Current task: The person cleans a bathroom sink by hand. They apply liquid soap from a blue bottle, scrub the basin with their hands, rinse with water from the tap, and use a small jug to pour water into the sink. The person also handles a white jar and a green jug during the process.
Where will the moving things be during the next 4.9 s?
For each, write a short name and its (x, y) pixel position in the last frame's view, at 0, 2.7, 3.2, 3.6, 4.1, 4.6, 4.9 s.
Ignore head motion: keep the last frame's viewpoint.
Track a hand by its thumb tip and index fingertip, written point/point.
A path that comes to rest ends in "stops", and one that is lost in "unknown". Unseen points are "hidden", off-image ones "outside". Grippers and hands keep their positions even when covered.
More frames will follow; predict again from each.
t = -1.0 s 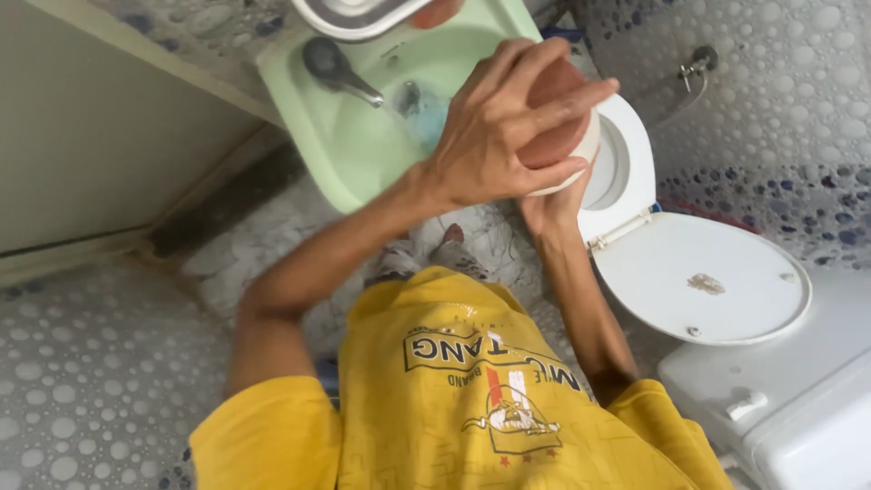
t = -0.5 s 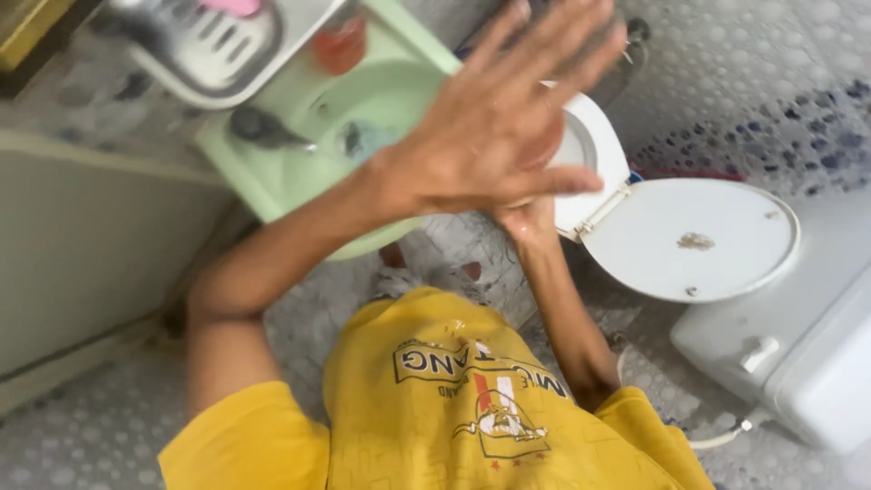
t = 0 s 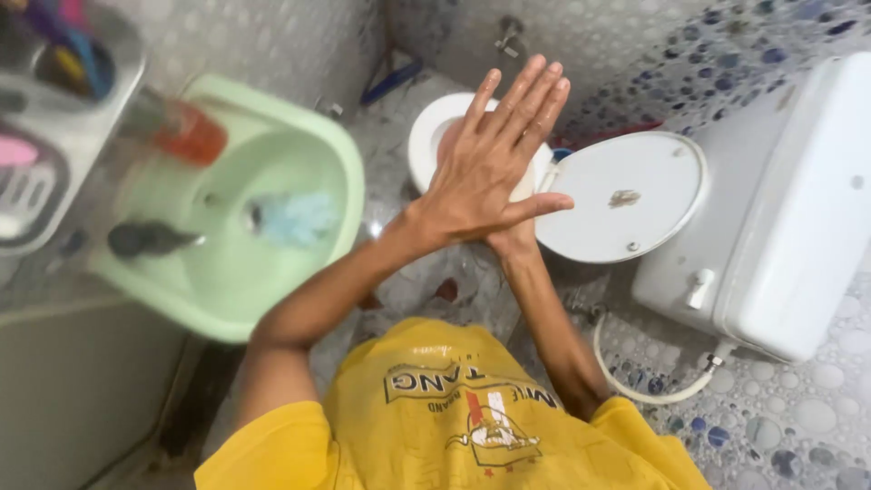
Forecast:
light blue mesh scrubber: (294, 219) (294, 219) (294, 219) (243, 164) (256, 174) (284, 142) (284, 207)
right hand: (489, 165)/(501, 126) outside (375, 83)/(357, 43) (329, 140)/(298, 120) (325, 137)/(297, 116) (321, 142)/(303, 120) (334, 122)/(313, 96)

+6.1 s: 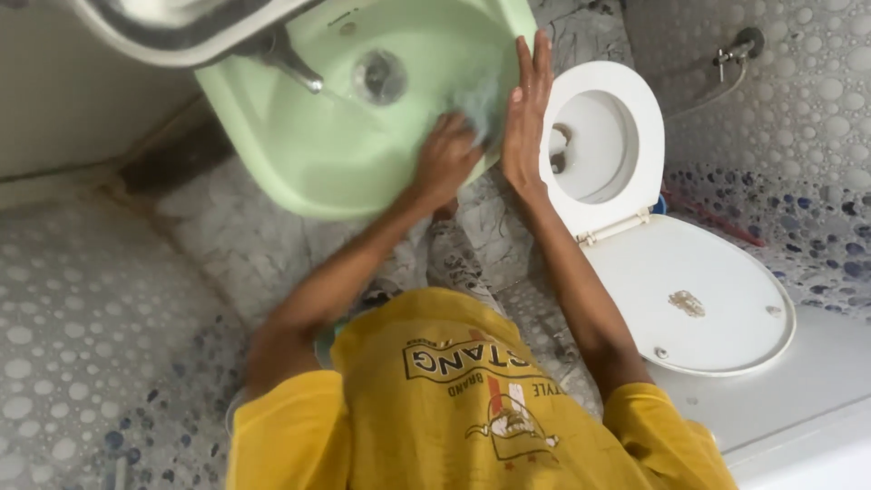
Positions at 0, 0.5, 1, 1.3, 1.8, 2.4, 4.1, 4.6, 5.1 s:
light blue mesh scrubber: (474, 106) (428, 127) (398, 26) (374, 45) (382, 21) (436, 103) (386, 114) (237, 72) (258, 56)
orange liquid soap pump bottle: outside outside outside outside outside outside outside (459, 14) (465, 42)
left hand: (468, 155)/(455, 148) (405, 139)/(426, 102) (364, 31)/outside (352, 48)/(345, 1) (392, 32)/outside (459, 141)/(437, 89) (449, 111)/(434, 73) (277, 125)/(275, 105) (251, 88)/(230, 43)
right hand: (516, 95)/(520, 42) (461, 118)/(469, 80) (451, 102)/(455, 58) outside outside outside outside outside outside

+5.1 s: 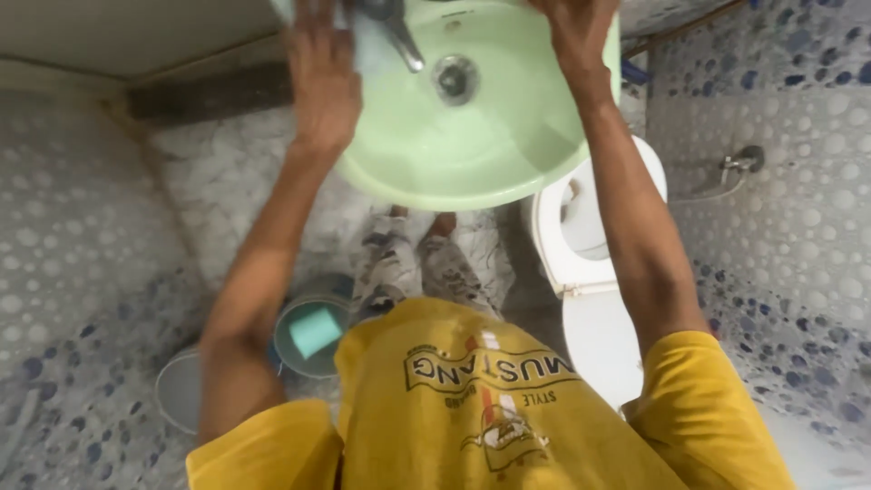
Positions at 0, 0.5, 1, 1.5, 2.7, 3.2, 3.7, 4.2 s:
light blue mesh scrubber: (357, 41) (396, 36) (404, 38) (386, 135) (609, 74) (636, 43) (537, 50) (455, 55)
orange liquid soap pump bottle: (587, 93) (584, 118) (556, 148) (576, 182) (672, 162) (654, 162) (621, 79) (572, 32)
left hand: (333, 68)/(331, 20) (414, 49)/outside outside (404, 181)/(411, 156) (593, 99)/(618, 71) (626, 37)/(625, 20) outside (503, 38)/(505, 8)
right hand: (546, 2)/outside (557, 126)/(649, 97) (526, 154)/(588, 119) (546, 186)/(609, 158) (638, 161)/(706, 147) (618, 161)/(680, 144) (590, 93)/(659, 65) (542, 28)/outside

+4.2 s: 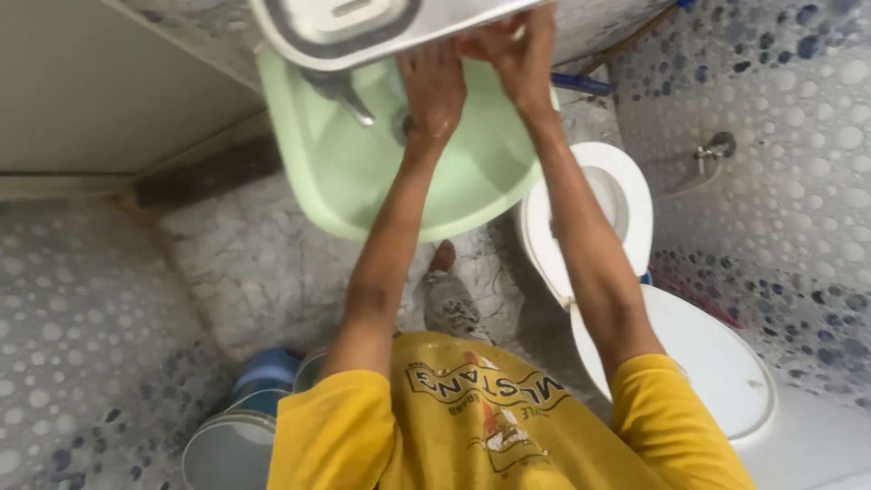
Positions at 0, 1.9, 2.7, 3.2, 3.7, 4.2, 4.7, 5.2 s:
light blue mesh scrubber: (400, 82) (496, 165) (371, 193) (354, 110) (356, 122) (412, 209) (550, 156) (616, 104)
metal tap handle: (327, 79) hidden (331, 81) (346, 71) (362, 65) (381, 57) stops
left hand: (442, 57)/(437, 31) (489, 201)/(500, 169) (384, 219)/(370, 197) (363, 160)/(364, 143) (352, 144)/(347, 106) (418, 237)/(417, 207) (530, 223)/(563, 202) (610, 115)/(636, 95)
right hand: (465, 41)/outside (576, 81)/(622, 60) (342, 91)/(338, 82) (344, 83)/(364, 74) (358, 70)/(366, 56) (513, 187)/(523, 158) (598, 185)/(577, 151) (563, 154)/(581, 144)

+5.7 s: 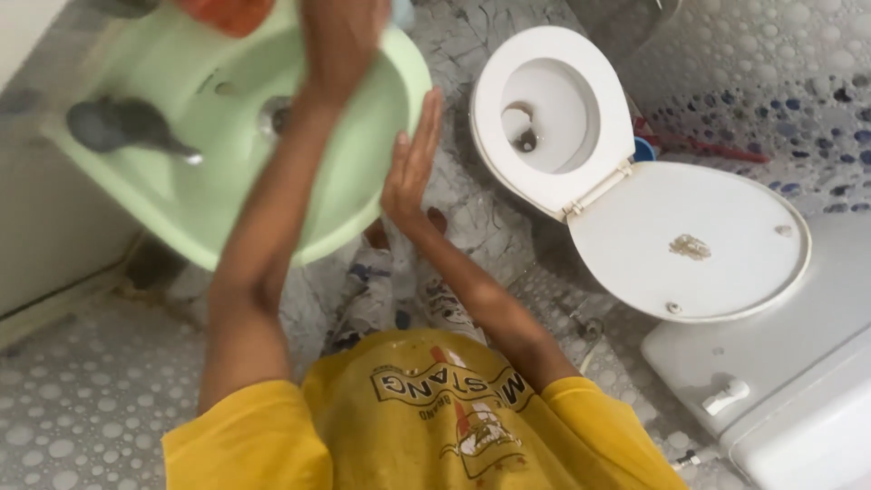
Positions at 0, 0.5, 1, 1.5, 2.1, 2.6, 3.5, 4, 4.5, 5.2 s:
light blue mesh scrubber: (395, 14) (342, 76) (303, 100) (321, 173) (290, 105) (309, 172) (293, 145) (354, 185) (287, 251) (171, 169)
left hand: (390, 59)/(393, 19) (354, 114)/(359, 82) (313, 128)/(313, 102) (312, 172)/(310, 146) (314, 138)/(304, 114) (283, 242)/(275, 212) (269, 223)/(247, 200) (273, 219)/(230, 189) (273, 245)/(254, 210) (229, 214)/(196, 184)
right hand: (408, 136)/(432, 95) (357, 150)/(368, 104) (352, 153)/(346, 113) (354, 153)/(346, 113) (358, 155)/(349, 120) (331, 193)/(322, 151) (320, 176)/(298, 150) (368, 192)/(353, 165) (289, 245)/(267, 217) (275, 231)/(238, 197)

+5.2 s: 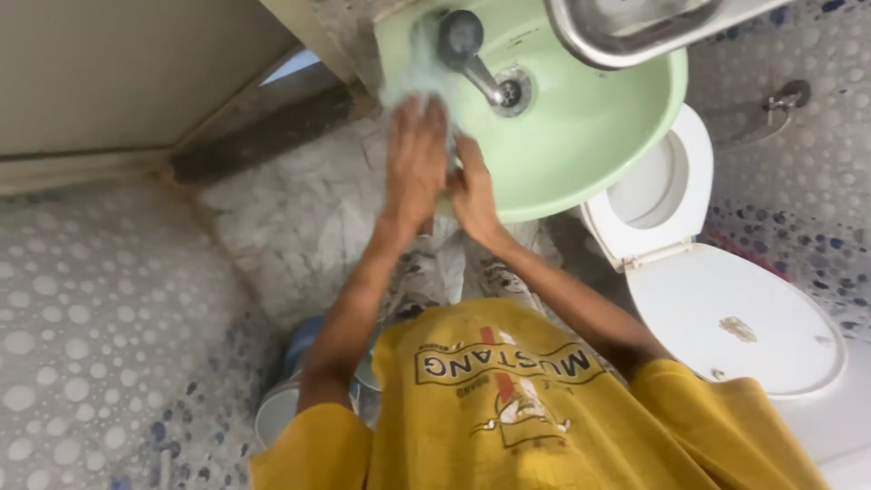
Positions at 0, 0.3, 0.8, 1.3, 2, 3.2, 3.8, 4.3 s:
light blue mesh scrubber: (419, 84) (409, 56) (413, 21) (473, 5) outside (497, 96) (464, 92) (501, 127)
left hand: (436, 146)/(438, 107) (435, 92)/(431, 59) outside (536, 28)/(542, 6) (528, 46)/outside (501, 158)/(507, 126) (465, 135)/(480, 100) (513, 152)/(524, 117)
right hand: (462, 178)/(457, 134) (504, 129)/(504, 91) (534, 58)/(540, 22) (570, 44)/(577, 13) (556, 67)/(548, 26) (531, 120)/(521, 104) (559, 122)/(559, 84) (577, 100)/(596, 59)

